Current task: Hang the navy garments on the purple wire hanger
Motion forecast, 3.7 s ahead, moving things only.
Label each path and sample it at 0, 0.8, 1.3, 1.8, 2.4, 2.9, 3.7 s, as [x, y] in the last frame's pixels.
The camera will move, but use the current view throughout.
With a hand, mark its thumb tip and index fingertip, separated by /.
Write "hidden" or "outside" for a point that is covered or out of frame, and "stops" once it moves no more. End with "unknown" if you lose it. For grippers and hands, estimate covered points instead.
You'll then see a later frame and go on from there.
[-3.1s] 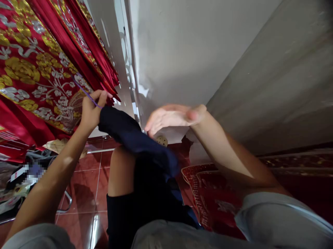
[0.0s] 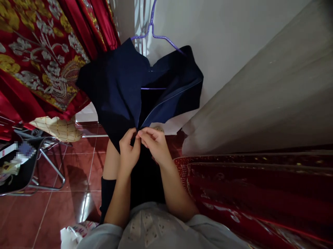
navy zip-up dress: [136, 104] [149, 112] [149, 112] [139, 104] [153, 104] [157, 90] [141, 127]
left hand: [139, 134]/[142, 133] [140, 102]/[138, 95] [150, 60]/[151, 70] [78, 72]/[86, 79] [112, 83]/[104, 86] [109, 99]/[108, 105] [128, 104]/[142, 95]
right hand: [138, 132]/[138, 139] [145, 48]/[144, 69] [154, 55]/[156, 69] [138, 100]/[143, 106] [160, 125]/[166, 127] [158, 107]/[157, 110] [131, 118]/[131, 111]

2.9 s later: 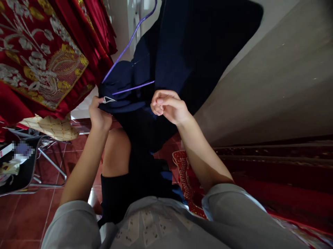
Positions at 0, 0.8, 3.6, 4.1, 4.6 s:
navy zip-up dress: [153, 83] [137, 124] [175, 75] [174, 71] [173, 108]
purple wire hanger: [142, 35] [142, 35] outside outside [109, 18]
left hand: [103, 95]/[102, 101] [121, 99]/[137, 89] [94, 23]/[90, 40] [103, 12]/outside [124, 55]/[125, 62]
right hand: [155, 101]/[154, 105] [125, 116]/[125, 107] unknown

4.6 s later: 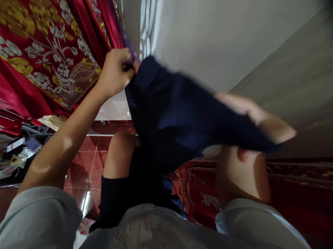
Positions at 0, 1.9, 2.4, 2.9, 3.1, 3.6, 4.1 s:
navy zip-up dress: [174, 118] [142, 108] [130, 104] [131, 103] [132, 107] [146, 108] [144, 103]
purple wire hanger: [126, 43] [145, 45] stops
left hand: [135, 70]/[136, 76] [115, 119]/[111, 113] [126, 134]/[123, 127] [127, 135]/[124, 129] [111, 130]/[101, 126] [142, 134]/[144, 127] [141, 127]/[144, 128]
right hand: [215, 144]/[183, 112] [198, 101]/[211, 90] [138, 125]/[137, 136] [141, 120]/[145, 128] [146, 128]/[150, 138] [142, 131]/[141, 139] [163, 46]/[154, 76]

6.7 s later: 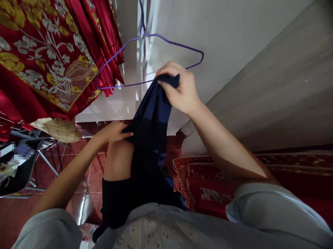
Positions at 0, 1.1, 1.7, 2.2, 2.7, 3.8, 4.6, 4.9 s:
navy zip-up dress: [151, 124] [142, 119] [153, 96] [152, 98] [145, 117] [144, 101] [137, 104] [137, 107]
purple wire hanger: [146, 55] [156, 55] [144, 24] [139, 34] [76, 29] [158, 35] stops
left hand: [134, 135]/[127, 136] [102, 82]/[116, 64] [87, 51]/[87, 39] [114, 57]/[104, 57] [109, 61]/[106, 65] [96, 99]/[103, 99] [123, 140]/[122, 130] [113, 133]/[104, 128]
right hand: [154, 84]/[152, 84] [154, 86]/[156, 91] unknown

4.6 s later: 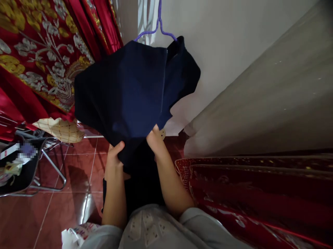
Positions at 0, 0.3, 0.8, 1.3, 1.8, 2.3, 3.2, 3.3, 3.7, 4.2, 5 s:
navy zip-up dress: [138, 104] [138, 107] [145, 107] [144, 106] [144, 102] [154, 113] [152, 116] [152, 116] [150, 116] [148, 113] [153, 94]
left hand: [123, 140]/[122, 130] [113, 132]/[105, 127] [144, 135]/[147, 134] [142, 135]/[144, 136] [143, 127]/[143, 130] [162, 74]/[169, 69] [158, 77]/[149, 92] [162, 78]/[150, 95] [160, 81]/[152, 95] [150, 78]/[152, 84] [152, 104]/[152, 107]
right hand: [140, 122]/[138, 127] [138, 133]/[145, 144] [141, 129]/[145, 145] [144, 131]/[142, 141] [155, 38]/[156, 60] [154, 74]/[155, 93] [147, 89]/[152, 106] [148, 90]/[153, 108] [152, 96]/[153, 110] [149, 96]/[152, 112] [154, 93]/[154, 109]

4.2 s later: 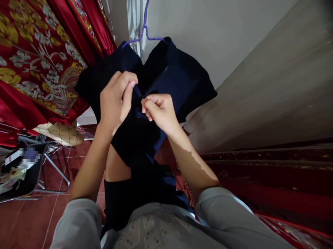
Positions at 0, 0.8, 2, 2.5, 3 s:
navy zip-up dress: [139, 114] [144, 96] [134, 108] [138, 142] [148, 125]
left hand: [138, 82]/[141, 87] [145, 105]/[145, 108] [71, 89]/[79, 87] [117, 123]/[125, 126] unknown
right hand: [140, 99]/[144, 114] [144, 95]/[146, 110] [142, 124]/[143, 133] [137, 136]/[141, 127] [155, 82]/[150, 82]

